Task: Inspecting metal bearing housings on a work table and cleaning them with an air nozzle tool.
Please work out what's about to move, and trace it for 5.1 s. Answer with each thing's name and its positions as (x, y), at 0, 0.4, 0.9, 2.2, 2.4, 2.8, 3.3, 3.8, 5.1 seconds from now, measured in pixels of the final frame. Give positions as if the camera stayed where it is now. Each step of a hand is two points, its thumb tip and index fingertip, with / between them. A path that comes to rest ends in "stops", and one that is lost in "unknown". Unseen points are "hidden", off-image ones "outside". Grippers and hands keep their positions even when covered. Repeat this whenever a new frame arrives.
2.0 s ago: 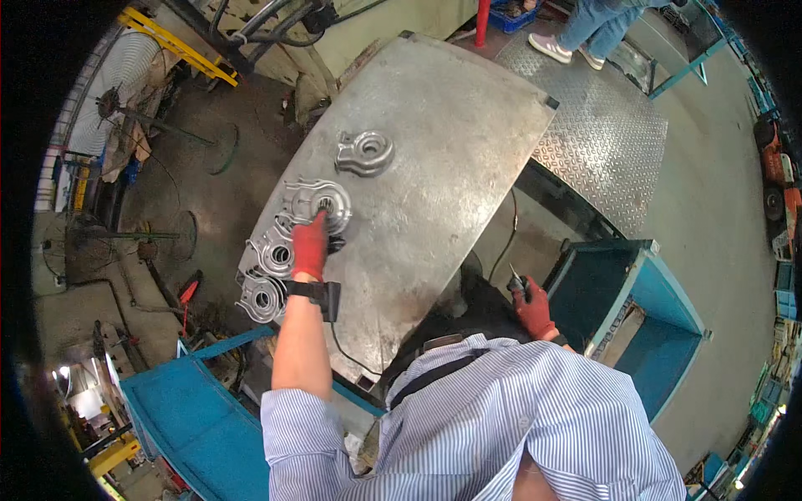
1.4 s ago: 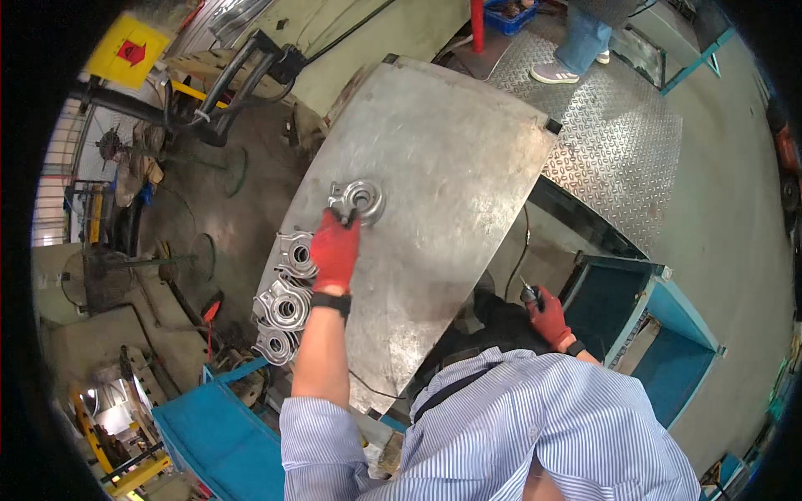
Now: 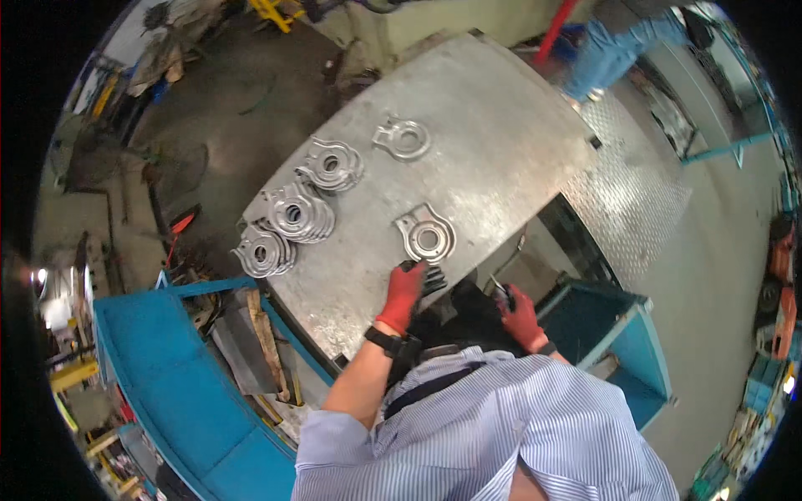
air nozzle tool: (504, 296) (471, 290) (464, 286) (456, 282) (457, 281) (456, 282) (457, 283) (483, 281) (532, 308)
metal bearing housing: (427, 235) (427, 235) (427, 241) (429, 240) (427, 240) (425, 241) (428, 241) (410, 224) (324, 160)
left hand: (424, 263)/(430, 266) (424, 248)/(392, 249) (423, 251)/(401, 247) (424, 250)/(412, 249) (420, 248)/(411, 249) (416, 245)/(409, 246) (423, 250)/(405, 249) (410, 227)/(402, 233) (431, 133)/(393, 105)
right hand: (500, 302)/(507, 286) (468, 298)/(478, 281) (463, 293)/(471, 282) (453, 291)/(463, 282) (454, 290)/(463, 284) (453, 290)/(463, 285) (453, 288)/(463, 282) (479, 291)/(487, 275) (526, 313)/(537, 304)

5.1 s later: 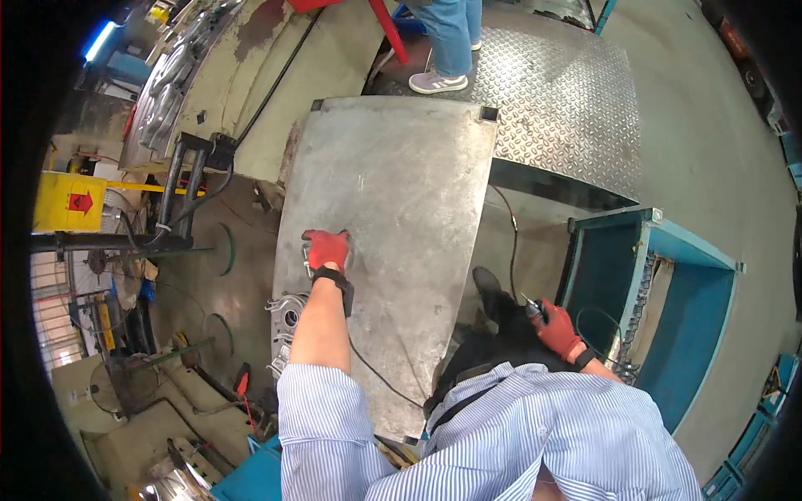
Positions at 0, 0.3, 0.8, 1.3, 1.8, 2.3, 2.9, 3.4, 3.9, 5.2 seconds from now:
air nozzle tool: (535, 309) (519, 310) (489, 332) (468, 336) (466, 333) (464, 338) stops
metal bearing housing: (325, 254) (331, 273) (419, 335) (419, 324) stops
left hand: (346, 231)/(301, 235) (344, 266)/(334, 261) (416, 363)/(421, 365) (415, 336)/(400, 347) (420, 335)/(396, 340) stops
right hand: (532, 319)/(539, 302) (516, 319)/(521, 300) (493, 343)/(493, 323) (471, 347)/(472, 329) (467, 343)/(470, 330) (467, 348)/(471, 335) (468, 347)/(472, 332) (465, 347)/(468, 331) (468, 346)/(470, 331) (464, 351)/(468, 338)

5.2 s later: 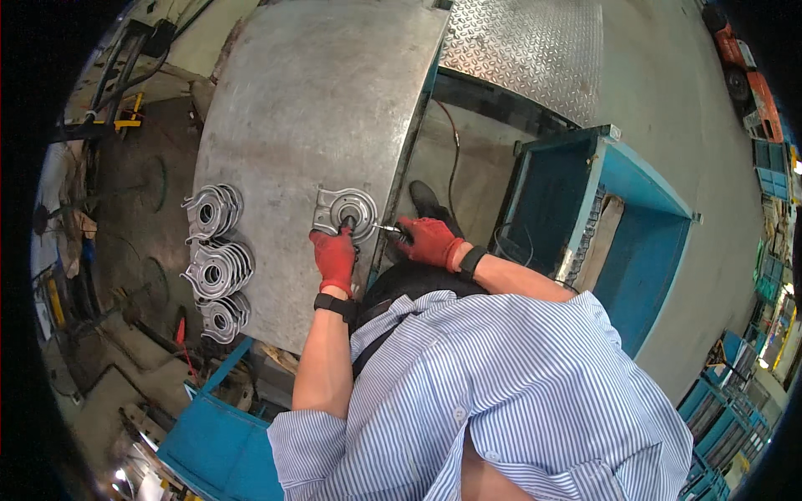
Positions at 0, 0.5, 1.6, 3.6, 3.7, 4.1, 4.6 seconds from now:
air nozzle tool: (397, 232) (396, 229) (402, 231) (526, 141) (527, 143) (536, 169) (522, 156)
metal bearing housing: (347, 213) (347, 213) (346, 210) (199, 214) stops
right hand: (398, 242)/(404, 228) (400, 241)/(407, 227) (405, 240)/(408, 220) (519, 142)/(525, 137) (522, 147)/(528, 142) (527, 170)/(537, 167) (517, 159)/(523, 159)

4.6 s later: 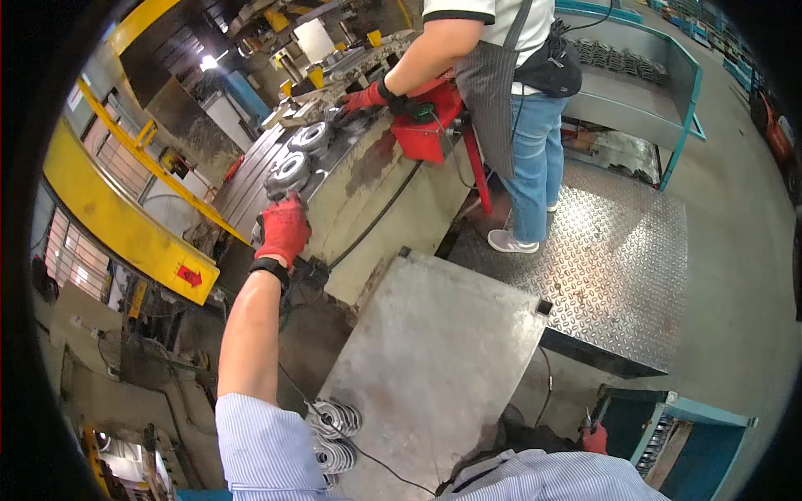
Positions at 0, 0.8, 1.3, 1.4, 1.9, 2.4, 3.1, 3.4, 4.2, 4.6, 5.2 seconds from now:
air nozzle tool: (589, 423) (594, 413) (565, 414) (553, 420) (506, 449) (473, 486) stops
metal bearing housing: (271, 222) (402, 373) (430, 419) (434, 421) (432, 422) (434, 464) (438, 460) stops
metal bearing housing: hidden (410, 385) (428, 426) stops
left hand: (305, 229)/(290, 197) (383, 383)/(389, 376) (433, 441)/(443, 442) (432, 444)/(433, 451) (420, 429)/(412, 428) (428, 473)/(433, 478) (436, 465)/(424, 472) stops
right hand: (584, 428)/(590, 424) (590, 416)/(592, 417) (559, 419)/(562, 414) (548, 424)/(551, 420) (501, 459)/(508, 443) (472, 494)/(478, 477) (467, 490)/(475, 479) stops

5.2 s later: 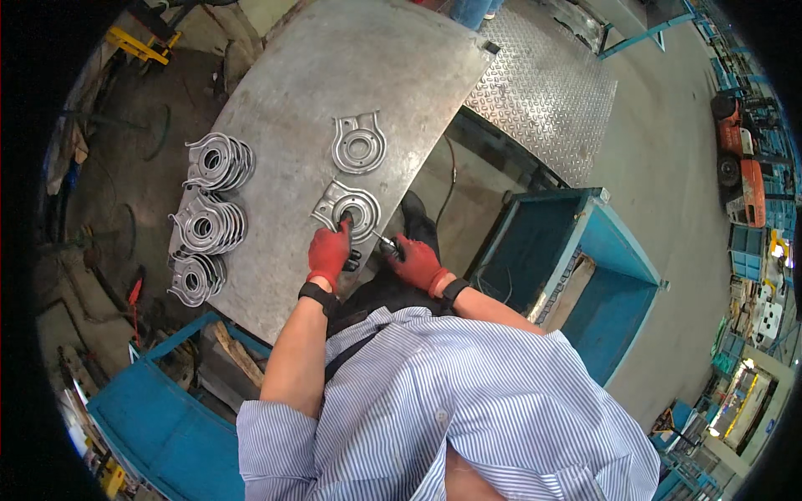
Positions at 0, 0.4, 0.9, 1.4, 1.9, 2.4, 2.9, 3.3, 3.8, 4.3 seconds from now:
air nozzle tool: (392, 247) (390, 244) (423, 220) (430, 190) (441, 179) (437, 181) stops
metal bearing housing: (350, 212) (351, 213) (289, 270) (246, 291) stops
metal bearing housing: (358, 145) (358, 145) (358, 145) (358, 145) (368, 153) (386, 159) stops
left hand: (345, 219)/(329, 238) (349, 219)/(333, 238) (288, 280)/(278, 294) (284, 237)/(270, 242) (360, 166)/(334, 174) (386, 168)/(362, 190) stops
right hand: (386, 255)/(394, 240) (389, 253)/(396, 240) (421, 233)/(430, 213) (427, 199)/(431, 179) (444, 190)/(445, 169) (441, 191)/(439, 176) (437, 195)/(437, 180) stops

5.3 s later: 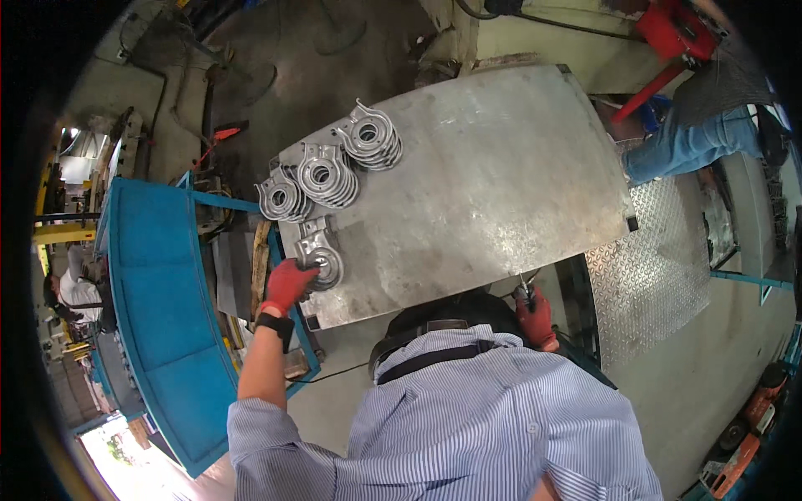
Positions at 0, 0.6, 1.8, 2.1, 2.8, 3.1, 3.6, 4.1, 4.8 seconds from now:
air nozzle tool: (525, 293) (505, 304) (591, 340) (586, 340) (586, 328) (576, 321) (561, 310) (540, 294) (485, 306)
metal bearing housing: (320, 259) (315, 240) stops
metal bearing housing: hidden outside outside outside (607, 2) (543, 140) (495, 198) (490, 199) (463, 258)
nested metal bearing housings: hidden hidden outside outside (624, 23) (551, 147) (501, 206) stops
left hand: (320, 270)/(299, 269) (305, 243)/(289, 242) outside outside (608, 7)/outside (517, 126)/(530, 126) (482, 227)/(477, 236) (475, 203)/(459, 201) (457, 265)/(450, 278)
right hand: (517, 299)/(524, 291) (498, 309)/(510, 302) (586, 337)/(587, 342) (583, 336)/(584, 338) (581, 327)/(582, 328) (570, 321)/(573, 321) (554, 313)/(562, 309) (532, 302)/(548, 291) (480, 316)/(493, 301)

